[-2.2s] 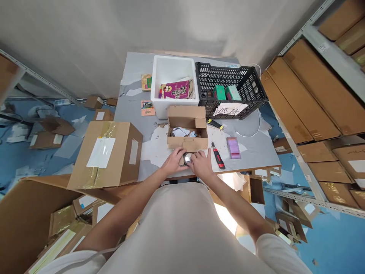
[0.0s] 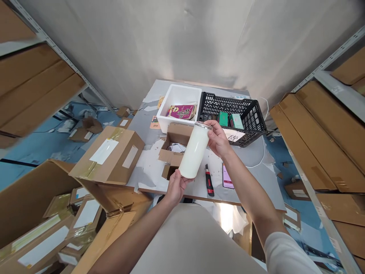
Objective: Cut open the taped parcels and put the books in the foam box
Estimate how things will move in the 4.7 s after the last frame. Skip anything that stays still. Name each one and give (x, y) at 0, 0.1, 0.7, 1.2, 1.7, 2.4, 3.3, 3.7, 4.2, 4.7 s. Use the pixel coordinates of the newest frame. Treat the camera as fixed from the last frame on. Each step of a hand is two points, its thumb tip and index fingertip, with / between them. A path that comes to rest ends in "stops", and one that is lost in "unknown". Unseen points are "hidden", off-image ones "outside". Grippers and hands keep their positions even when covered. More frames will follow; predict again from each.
white thermos bottle: (194, 151) (194, 150) (188, 155) (174, 156) (171, 160) (170, 174) (168, 176) (168, 176) hidden hidden
small thermos box with white lid: (169, 172) (169, 172) (169, 172) (169, 172) (169, 172) (169, 176) (174, 175) stops
left hand: (177, 168)/(188, 166) (177, 170)/(187, 167) (166, 169)/(185, 169) (159, 173)/(172, 170) (158, 176)/(163, 167) (173, 184)/(174, 168) (172, 183)/(168, 164) (172, 185)/(169, 167) (170, 181)/(171, 168) (169, 183)/(172, 174)
right hand: (210, 131)/(205, 125) (209, 131)/(205, 125) (217, 139)/(203, 130) (189, 137)/(191, 133) (189, 148)/(192, 137) (178, 180)/(179, 168) (177, 183)/(184, 169) (183, 172)/(183, 172) (175, 179)/(175, 171) (173, 186)/(174, 177)

